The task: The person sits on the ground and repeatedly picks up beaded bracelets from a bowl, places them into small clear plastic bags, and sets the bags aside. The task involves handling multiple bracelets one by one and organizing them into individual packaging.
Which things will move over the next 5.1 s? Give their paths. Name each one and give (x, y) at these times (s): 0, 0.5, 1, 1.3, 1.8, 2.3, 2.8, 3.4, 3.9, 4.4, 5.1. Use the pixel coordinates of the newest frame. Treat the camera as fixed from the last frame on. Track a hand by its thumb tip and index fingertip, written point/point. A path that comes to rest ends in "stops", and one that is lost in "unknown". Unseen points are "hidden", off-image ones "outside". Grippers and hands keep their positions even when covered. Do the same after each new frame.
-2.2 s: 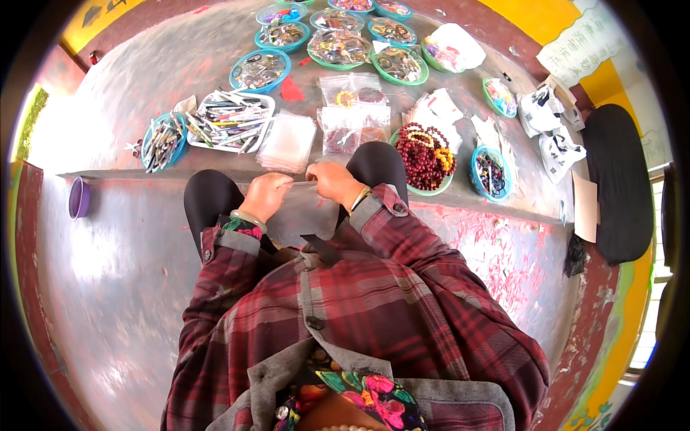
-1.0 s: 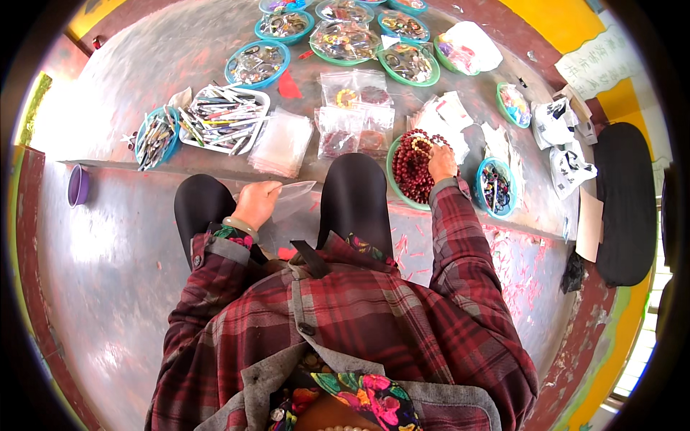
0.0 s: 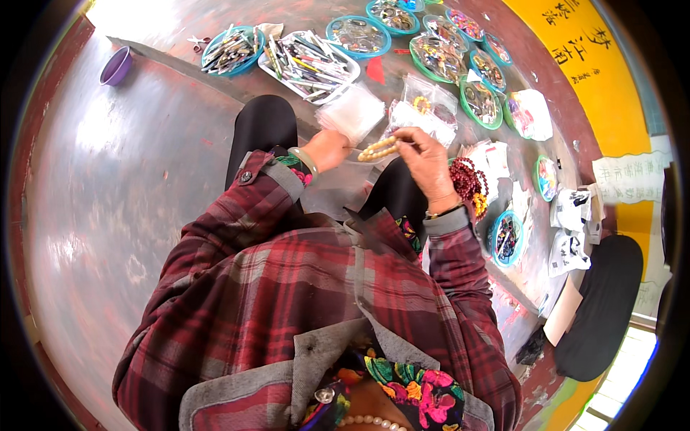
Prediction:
cream bead bracelet: (378, 149) (358, 161) (358, 161) (359, 161) (359, 160) (367, 160) (365, 168) (370, 173) (373, 156) (374, 156) (359, 133)
small clear zip bag: (350, 176) (345, 183) (353, 177) (359, 162) (373, 133) (369, 147) (367, 150) (374, 148) (360, 140) (360, 145) (353, 132)
left hand: (348, 151)/(345, 150) (355, 156)/(352, 157) (355, 152)/(354, 157) (351, 142)/(355, 151) (341, 106)/(366, 120) (352, 124)/(363, 133) (346, 116)/(360, 118) (336, 102)/(360, 109) (354, 142)/(364, 140) (358, 147)/(369, 144) (354, 134)/(362, 123)
right hand: (401, 144)/(398, 135) (371, 160)/(370, 155) (384, 158)/(384, 144) (379, 172)/(382, 143) (379, 153)/(375, 146) (398, 143)/(387, 143) (391, 148)/(381, 146) (391, 153)/(380, 151) (396, 146)/(387, 135) (377, 157)/(384, 141) (394, 141)/(379, 136)

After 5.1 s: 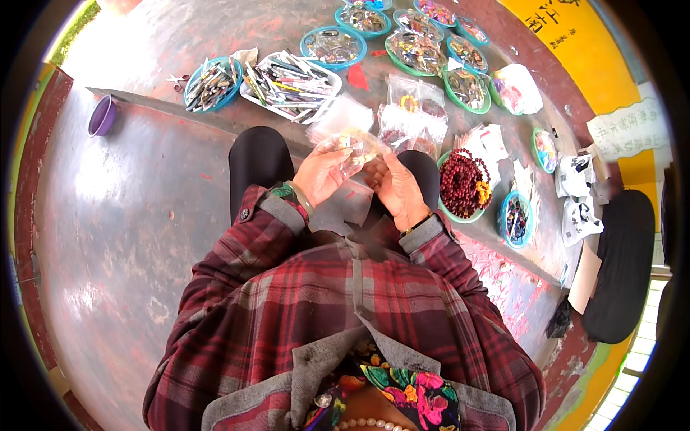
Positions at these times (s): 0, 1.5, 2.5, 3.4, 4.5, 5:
cream bead bracelet: (350, 151) (397, 175) (433, 121) (394, 147) hidden (397, 144)
small clear zip bag: (345, 149) (377, 170) (411, 107) (396, 136) (397, 130) (397, 130)
left hand: (346, 151)/(353, 138) (342, 140)/(358, 149) (323, 137)/(339, 147) (335, 145)/(347, 157) (362, 187)/(360, 198) (351, 197)/(342, 201)
right hand: (387, 151)/(372, 147) (416, 150)/(405, 157) (446, 119)/(439, 118) (403, 150)/(396, 151) (358, 129)/(359, 130) (334, 144)/(338, 141)

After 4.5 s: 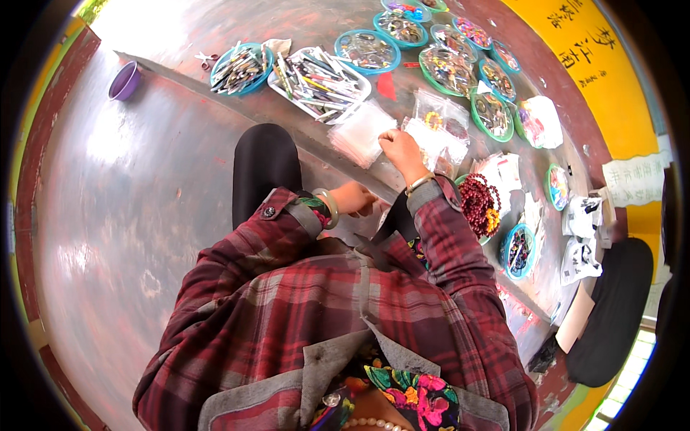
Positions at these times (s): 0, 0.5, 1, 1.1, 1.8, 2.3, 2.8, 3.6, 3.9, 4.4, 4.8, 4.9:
small clear zip bag: hidden hidden hidden (362, 132) (365, 134) (367, 132) (359, 142) (351, 145) (347, 150) (361, 168) (356, 184) (359, 184)
left hand: (376, 198)/(372, 208) (364, 205)/(354, 207) (368, 207)/(359, 208) (366, 206)/(357, 207) (366, 203)/(357, 205) (368, 172)/(364, 174) (372, 156)/(370, 159) (365, 155)/(369, 158) (365, 157)/(366, 162) (353, 152)/(343, 141) (348, 162)/(354, 156) (346, 161)/(353, 155)
right hand: (381, 139)/(382, 139) (354, 149)/(359, 146) (360, 146)/(360, 148) (361, 145)/(361, 146) (376, 139)/(376, 142) (391, 137)/(388, 139) (378, 164)/(379, 162) (373, 156)/(368, 158) (377, 156)/(371, 160) (373, 161)/(377, 159) (367, 169)/(368, 164) (374, 167)/(375, 160)

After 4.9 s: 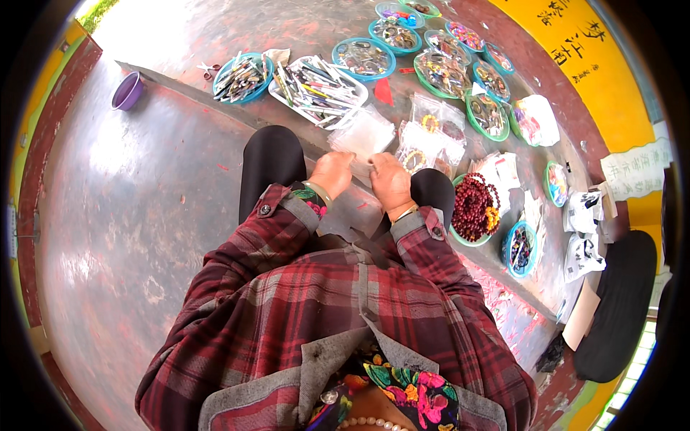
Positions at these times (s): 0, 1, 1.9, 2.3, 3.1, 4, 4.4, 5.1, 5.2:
amber yellow bead bracelet: (492, 218) (492, 218) (488, 214) (500, 220) (392, 171) (386, 179) (386, 179) (368, 189) (369, 188)
small clear zip bag: (358, 185) (365, 177) (368, 181) (371, 180) (366, 193) (367, 202) (368, 202) (365, 201) (371, 193)
left hand: (345, 163)/(352, 157) (353, 165)/(355, 163) (359, 169)/(356, 168) (362, 169)/(359, 168) (363, 178)/(361, 177) (366, 186)/(365, 182) (369, 181)/(368, 179) (367, 173)/(369, 176) (368, 173)/(370, 176)
right hand: (372, 168)/(373, 161) (382, 163)/(385, 160) (488, 217)/(489, 215) (504, 217)/(503, 219) (407, 163)/(400, 159) (402, 176)/(395, 172) (401, 179)/(394, 176) (386, 177)/(385, 170) (401, 172)/(398, 163)

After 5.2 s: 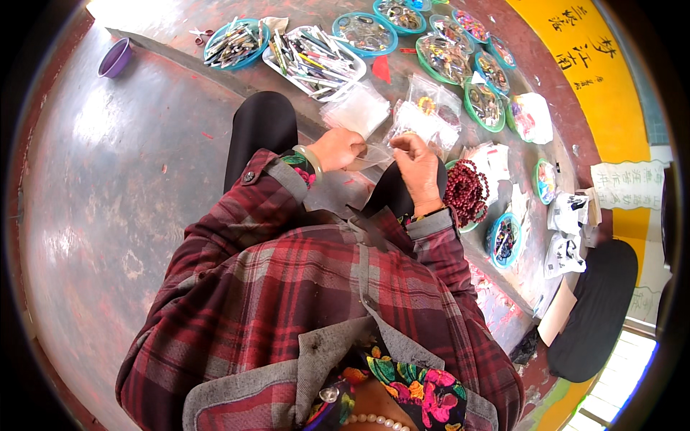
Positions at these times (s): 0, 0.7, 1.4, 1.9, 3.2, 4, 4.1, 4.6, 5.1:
amber yellow bead bracelet: (362, 165) (375, 161) (368, 151) (372, 158) (363, 177) (369, 180) (368, 167) (366, 150) (409, 159)
small clear zip bag: (363, 169) (369, 126) (362, 131) (366, 135) (378, 151) (376, 159) (370, 145) (363, 128) (389, 140)
left hand: (362, 148)/(363, 152) (339, 82)/(359, 87) (359, 140)/(369, 139) (356, 139)/(365, 142) (359, 138)/(377, 147) (365, 148)/(385, 157) (360, 137)/(383, 144) (352, 126)/(375, 123) (344, 123)/(355, 119)
right hand: (396, 151)/(394, 141) (393, 164)/(387, 146) (395, 156)/(385, 150) (395, 155)/(391, 150) (425, 143)/(418, 140) (428, 140)/(413, 142) (426, 144)/(408, 147) (389, 150)/(377, 144) (421, 147)/(416, 144)

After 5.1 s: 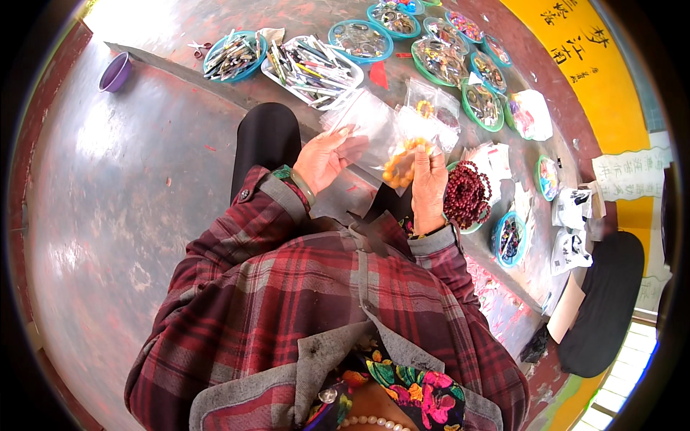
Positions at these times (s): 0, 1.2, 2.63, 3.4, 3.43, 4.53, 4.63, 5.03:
amber yellow bead bracelet: (409, 163) (437, 159) (444, 142) (438, 144) (437, 145) (446, 149) stops
small clear zip bag: (388, 145) (409, 143) (446, 129) (444, 136) (443, 136) (451, 142) stops
green bowl of dark red bracelets: (466, 197) (466, 197) (466, 197) (466, 197) (466, 197) (464, 203) (466, 208) (471, 215)
left hand: (344, 130)/(354, 126) (343, 131)/(359, 139) (352, 144)/(362, 154) stops
right hand: (420, 150)/(415, 147) (455, 141)/(446, 142) (447, 153)/(441, 148) (426, 165)/(431, 161) (425, 165)/(430, 164) (450, 226)/(445, 222) (451, 231)/(448, 228) (442, 214)/(431, 212)

